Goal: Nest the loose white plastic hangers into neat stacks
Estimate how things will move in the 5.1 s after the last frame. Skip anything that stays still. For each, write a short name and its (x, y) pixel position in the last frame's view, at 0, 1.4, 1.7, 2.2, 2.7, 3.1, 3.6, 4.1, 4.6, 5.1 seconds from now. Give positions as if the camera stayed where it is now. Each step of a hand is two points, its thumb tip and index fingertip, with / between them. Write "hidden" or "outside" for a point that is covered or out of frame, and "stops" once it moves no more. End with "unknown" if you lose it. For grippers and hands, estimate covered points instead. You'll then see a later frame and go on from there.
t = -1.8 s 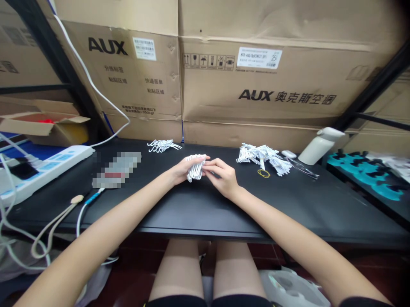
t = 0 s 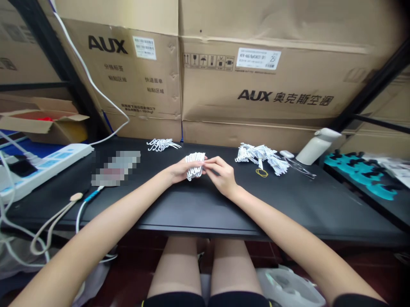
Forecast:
yellow rubber band: (261, 172) (261, 172) (261, 172) (261, 172) (261, 172) (261, 173) (261, 174) (261, 174) (257, 174) (252, 158)
left hand: (203, 163)/(206, 160) (203, 160)/(203, 157) (202, 160)/(202, 156) (201, 159)/(201, 154) (201, 159)/(201, 154) (199, 157)/(200, 153) (200, 159)/(201, 155) stops
right hand: (206, 169)/(200, 168) (205, 167)/(202, 164) (206, 166)/(203, 162) (207, 166)/(204, 160) (208, 165)/(205, 161) (232, 150)/(229, 149) (259, 174)/(262, 176) (259, 175)/(262, 175) (257, 174)/(256, 174) (250, 154)/(251, 154)

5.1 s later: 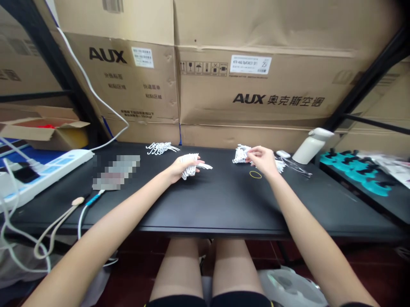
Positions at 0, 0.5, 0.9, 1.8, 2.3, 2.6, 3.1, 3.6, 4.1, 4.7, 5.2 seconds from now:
nested stack of white hangers: (190, 166) (191, 166) (191, 166) (199, 169) (203, 172) (198, 165) (196, 163) (196, 164) (194, 164) (198, 168) (201, 171)
yellow rubber band: (247, 159) (225, 170) (221, 171) (211, 176) (209, 173) (208, 171) (208, 168) (206, 176) (205, 171) (206, 173) (217, 171)
left hand: (200, 163)/(201, 159) (202, 164)/(202, 159) (202, 164)/(203, 159) (209, 168)/(209, 160) (215, 174)/(214, 164) (206, 160)/(205, 154) (202, 156)/(201, 152) (202, 156)/(203, 153) (200, 156)/(200, 154) (205, 160)/(204, 161) (210, 169)/(212, 167)
right hand: (246, 155)/(248, 155) (222, 166)/(226, 164) (231, 163)/(230, 161) (204, 181)/(212, 179) (204, 181)/(211, 180) (210, 173)/(211, 180) (210, 172)/(214, 174) (206, 176)/(211, 176) (207, 180)/(206, 182) (210, 176)/(207, 176) (224, 160)/(223, 163)

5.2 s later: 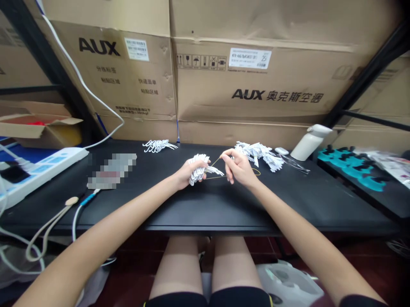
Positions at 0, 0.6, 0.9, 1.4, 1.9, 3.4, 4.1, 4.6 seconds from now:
nested stack of white hangers: (199, 169) (202, 173) (203, 174) (210, 183) (215, 178) (207, 166) (209, 167) (209, 171)
left hand: (209, 166)/(211, 164) (211, 176)/(214, 171) (213, 178)/(216, 170) (217, 192)/(217, 178) unknown
right hand: (223, 157)/(221, 160) (222, 156)/(222, 155) (226, 156)/(234, 157) (205, 184)/(206, 171) (205, 183)/(210, 179) (215, 168)/(217, 159) (214, 169)/(214, 167) (216, 172)/(216, 172)

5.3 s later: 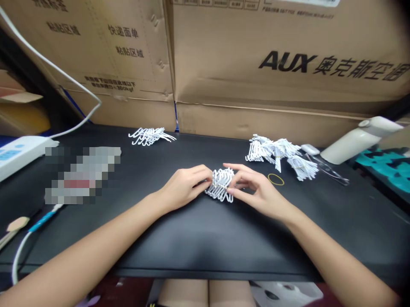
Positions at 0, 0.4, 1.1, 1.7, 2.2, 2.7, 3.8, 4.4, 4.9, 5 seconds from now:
nested stack of white hangers: (220, 184) (221, 181) (219, 181) (217, 181) (218, 186) (218, 181) (217, 185) (219, 193) stops
left hand: (210, 183)/(213, 186) (210, 181)/(212, 183) (209, 181)/(212, 181) (217, 191)/(202, 177) (216, 196)/(203, 181) (212, 188)/(202, 184) (214, 196)/(219, 182) (219, 190)/(210, 181) (221, 196)/(213, 180) (220, 196)/(214, 179)
right hand: (231, 192)/(231, 194) (231, 195)/(232, 196) (228, 201)/(218, 190) (230, 188)/(225, 183) (232, 191)/(229, 193) (239, 172)/(238, 175) (230, 192)/(228, 186) (231, 182)/(234, 177) (224, 194)/(223, 181) (224, 195)/(223, 180)

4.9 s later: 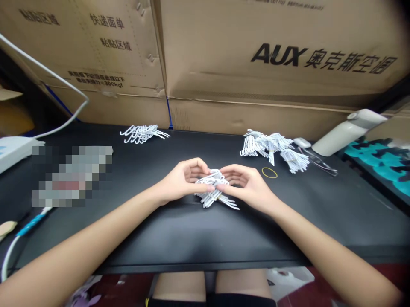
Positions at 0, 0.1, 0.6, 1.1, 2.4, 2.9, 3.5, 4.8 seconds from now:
nested stack of white hangers: (213, 189) (213, 189) (211, 190) (208, 199) (224, 166) (213, 152) (228, 142) (232, 142)
loose bunch of white hangers: (142, 133) (142, 133) (142, 133) (142, 133) (142, 133) (142, 133) (147, 133) (191, 160)
left hand: (215, 191)/(207, 176) (214, 191)/(208, 175) (214, 187)/(212, 172) (215, 197)/(210, 177) (200, 175)/(201, 163) (186, 154)/(177, 132) (144, 122)/(136, 122) (195, 172)/(192, 148)
right hand: (218, 190)/(217, 177) (218, 190)/(217, 176) (217, 188)/(215, 176) (214, 201)/(214, 191) (228, 167)/(227, 157) (222, 157)/(216, 146) (225, 151)/(227, 137) (213, 163)/(205, 164)

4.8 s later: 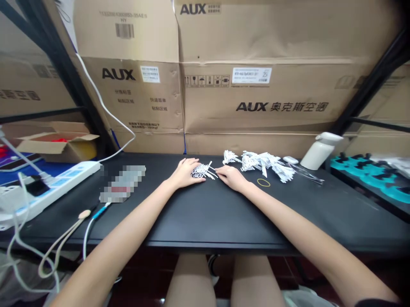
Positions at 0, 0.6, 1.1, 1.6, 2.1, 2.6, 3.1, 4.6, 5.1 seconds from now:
single white plastic hanger: hidden (221, 166) (205, 165) (203, 166) (201, 176) (201, 177) (201, 178) stops
single white plastic hanger: hidden hidden hidden hidden hidden (224, 169) (213, 166) (212, 177) (211, 180)
left hand: (205, 181)/(202, 165) (207, 178)/(202, 161) (207, 167)/(204, 165) (207, 168)/(204, 164) (207, 175)/(205, 172) (207, 176)/(206, 174) (207, 179)/(205, 175) (205, 185)/(207, 177) (205, 185)/(207, 176)
right hand: (218, 175)/(213, 177) (234, 167)/(229, 168) (221, 166)/(218, 165) (219, 169)/(215, 169) (219, 175)/(219, 176) (237, 171)/(236, 174) (227, 167)/(228, 169) (226, 179)/(223, 181) (223, 182)/(222, 183)

